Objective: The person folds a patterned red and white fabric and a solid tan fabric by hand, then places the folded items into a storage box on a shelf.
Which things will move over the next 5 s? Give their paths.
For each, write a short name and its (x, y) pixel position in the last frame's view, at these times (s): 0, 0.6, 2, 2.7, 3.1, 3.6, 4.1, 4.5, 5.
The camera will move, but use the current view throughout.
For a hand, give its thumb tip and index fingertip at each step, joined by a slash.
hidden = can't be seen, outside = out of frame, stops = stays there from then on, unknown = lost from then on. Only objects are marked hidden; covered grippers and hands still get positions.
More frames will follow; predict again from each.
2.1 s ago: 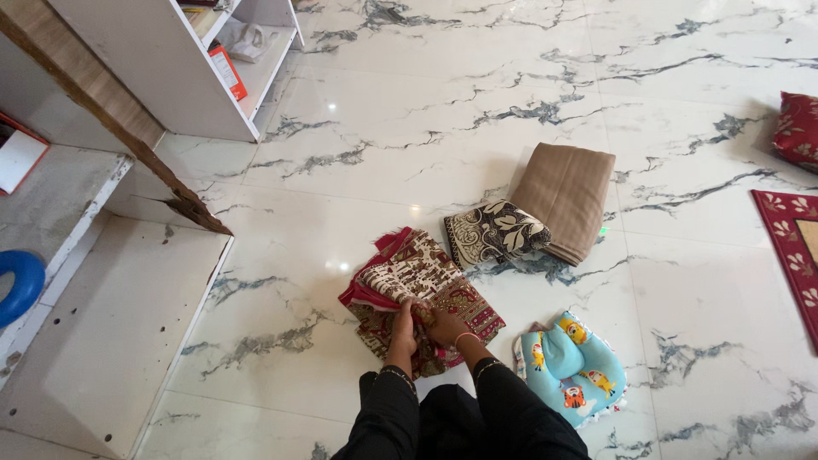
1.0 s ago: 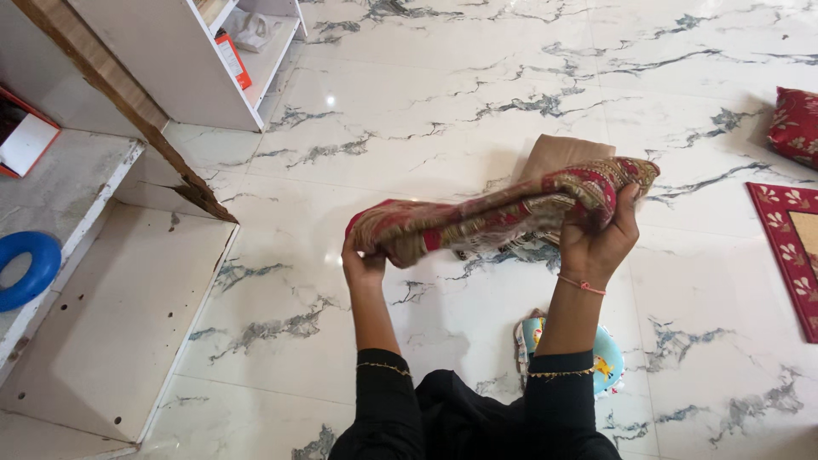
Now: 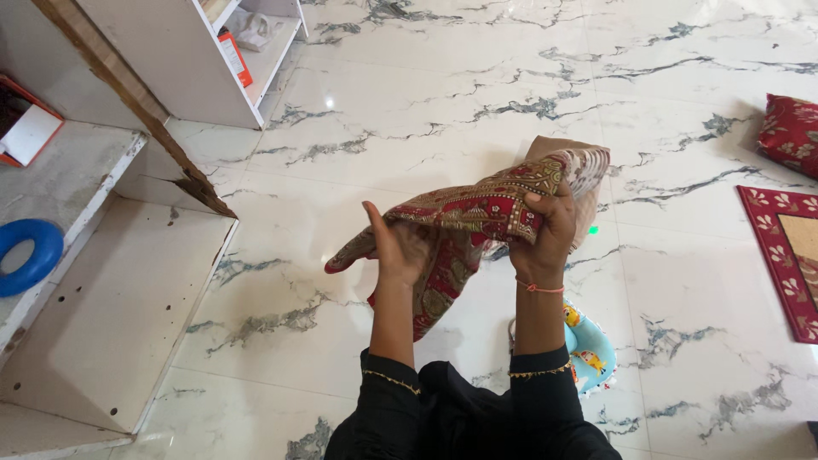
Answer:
red and white patterned fabric: (467, 224) (364, 208) (409, 241) (421, 279) (435, 278) (432, 260) (432, 253) (431, 270) (420, 126)
left hand: (373, 205)/(419, 203) (396, 206)/(381, 181) (388, 215)/(375, 197) (380, 212)/(387, 203) (391, 210)/(417, 201) (370, 206)/(397, 193) (382, 204)/(409, 188) (286, 233)/(301, 197) outside
right hand: (533, 199)/(536, 170) (460, 222)/(460, 196) (445, 202)/(438, 186) (475, 272)/(438, 268) (424, 229)/(428, 179) (472, 203)/(462, 200) (438, 192)/(441, 196) (572, 222)/(556, 204) outside

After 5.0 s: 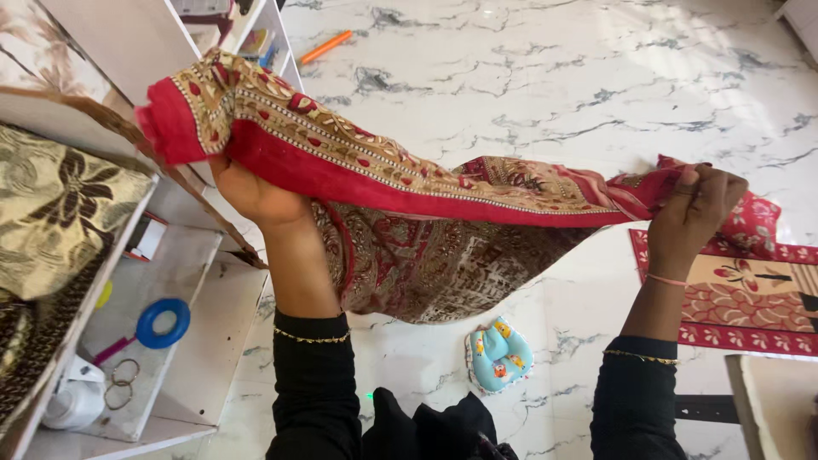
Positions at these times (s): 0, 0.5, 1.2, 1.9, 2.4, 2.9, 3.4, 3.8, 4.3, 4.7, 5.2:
red and white patterned fabric: (428, 211) (464, 220) (545, 234) (747, 171) (745, 72) (721, 4) (591, 101) (664, 122) (454, 194) (592, 116) (711, 126)
left hand: (205, 128)/(223, 88) (427, 62)/(460, 54) (524, 10)/(536, 45) outside (392, 38)/(393, 37) outside (467, 220)/(416, 210) (426, 185)/(444, 198) (736, 64)/(722, 78) (435, 258)/(376, 203) (403, 107)/(406, 121)
right hand: (691, 174)/(683, 185) (507, 168)/(503, 136) (698, 45)/outside unknown

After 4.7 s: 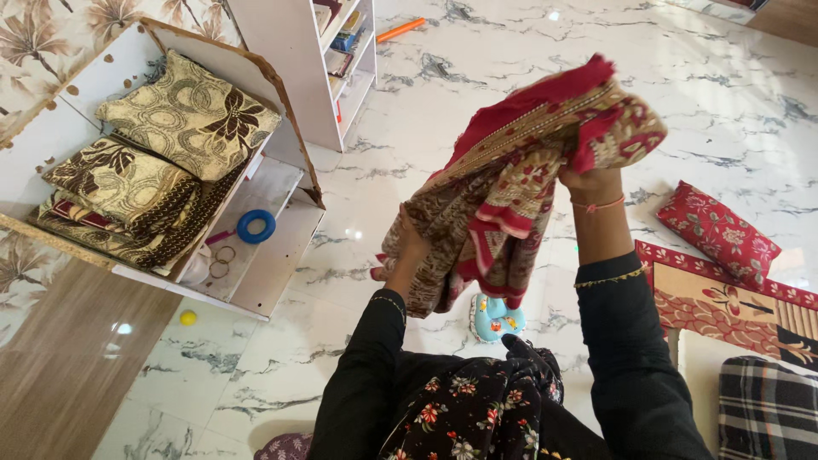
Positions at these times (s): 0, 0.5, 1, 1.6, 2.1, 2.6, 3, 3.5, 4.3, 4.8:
red and white patterned fabric: (498, 179) (541, 190) (480, 210) (517, 180) (493, 233) (457, 257) (449, 265) (453, 259) (448, 250) (422, 251)
left hand: (430, 239)/(399, 205) (418, 159)/(420, 164) (532, 124)/(543, 124) (472, 208)/(465, 174) (515, 136)/(525, 128) (510, 174)/(515, 171) (499, 181)/(488, 199) (494, 166)/(480, 179) (482, 124)/(478, 148) (476, 124)/(457, 151)
right hand: (613, 108)/(583, 85) (768, 64)/(799, 32) (547, 173)/(537, 164) (618, 126)/(599, 109) (569, 184)/(581, 162) (513, 221)/(514, 198) (491, 212)/(489, 197) (493, 212)/(507, 210) (492, 221)/(487, 206) (434, 262)/(428, 249)

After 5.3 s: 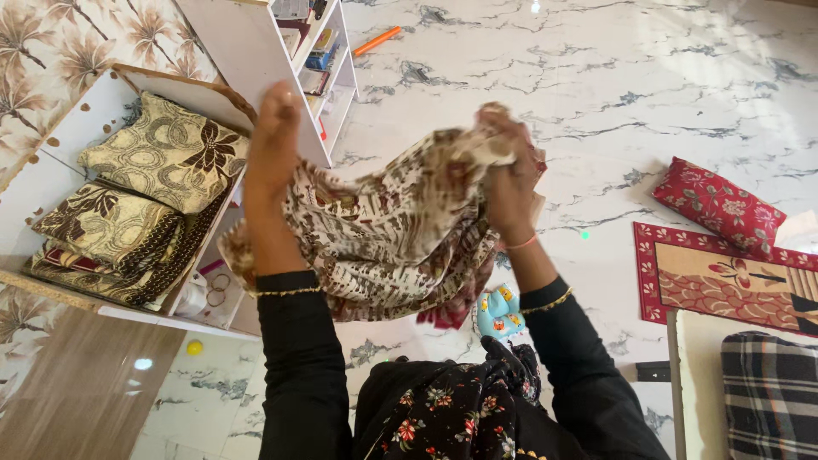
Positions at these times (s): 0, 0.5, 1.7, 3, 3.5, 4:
red and white patterned fabric: (390, 230) (438, 245) (467, 221) (409, 227) (441, 257) (442, 206)
left hand: (289, 100)/(298, 93) (446, 159)/(463, 153) (430, 129)/(471, 103) (326, 20)/(328, 29) (474, 133)/(457, 138) unknown
right hand: (493, 146)/(484, 130) (446, 253)/(444, 243) (522, 94)/(515, 86) (458, 193)/(453, 196) (463, 160)/(472, 144) (485, 207)/(484, 200)

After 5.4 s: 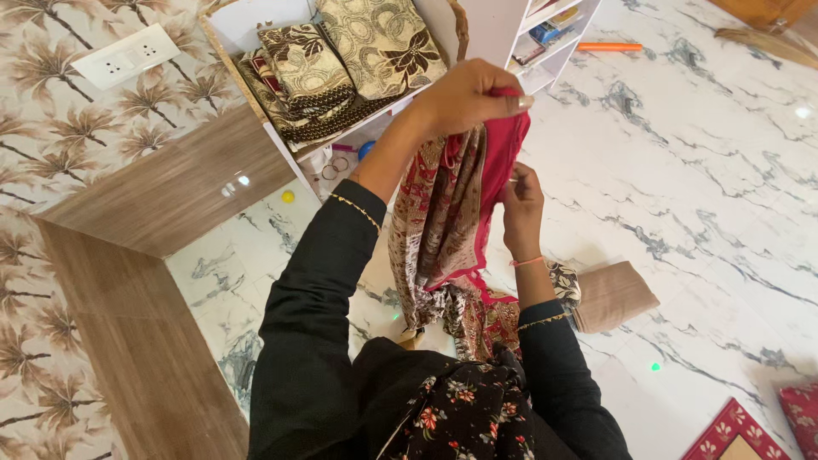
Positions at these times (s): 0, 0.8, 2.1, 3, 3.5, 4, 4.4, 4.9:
red and white patterned fabric: (447, 217) (457, 247) (467, 285) (458, 290) (463, 295) (447, 271) (431, 250) (437, 265)
left hand: (528, 102)/(505, 112) (508, 157)/(499, 161) (476, 260)/(480, 241) (466, 253)/(459, 245) (469, 244)/(463, 239) (456, 202)/(453, 206) (396, 146)/(397, 154) (412, 174)/(408, 188)
right hand: (504, 183)/(508, 170) (513, 221)/(520, 217) (475, 243)/(476, 242) (466, 264)/(465, 258) (472, 257)/(474, 257) (472, 267)/(481, 266) (475, 253)/(470, 242) (484, 212)/(483, 204)

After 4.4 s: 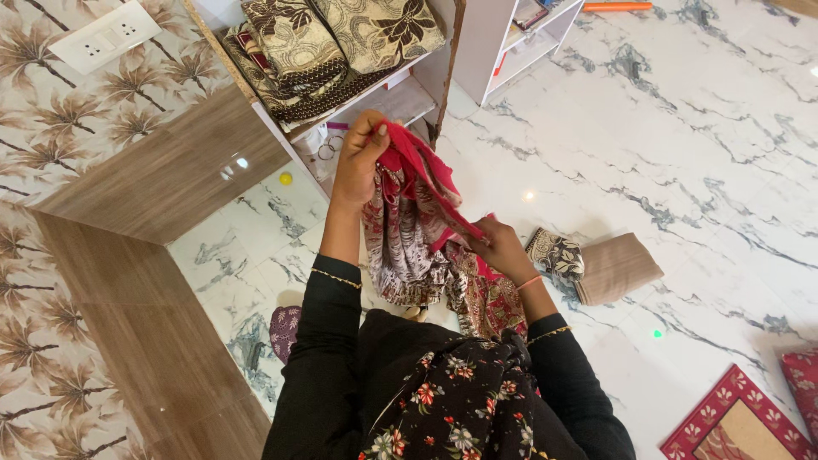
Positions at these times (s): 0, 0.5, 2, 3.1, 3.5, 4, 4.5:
red and white patterned fabric: (428, 236) (434, 252) (484, 263) (490, 272) stops
left hand: (389, 130)/(391, 138) (406, 159)/(402, 174) (465, 245)/(475, 235) (505, 224)/(506, 236) (508, 239)/(509, 236) (499, 219)/(501, 225) (500, 236)/(505, 228)
right hand: (473, 238)/(468, 226) (483, 196)/(481, 188) (488, 263)/(491, 254) (505, 249)/(521, 229) (508, 243)/(514, 235) (516, 230)/(514, 219) (508, 239)/(514, 237)

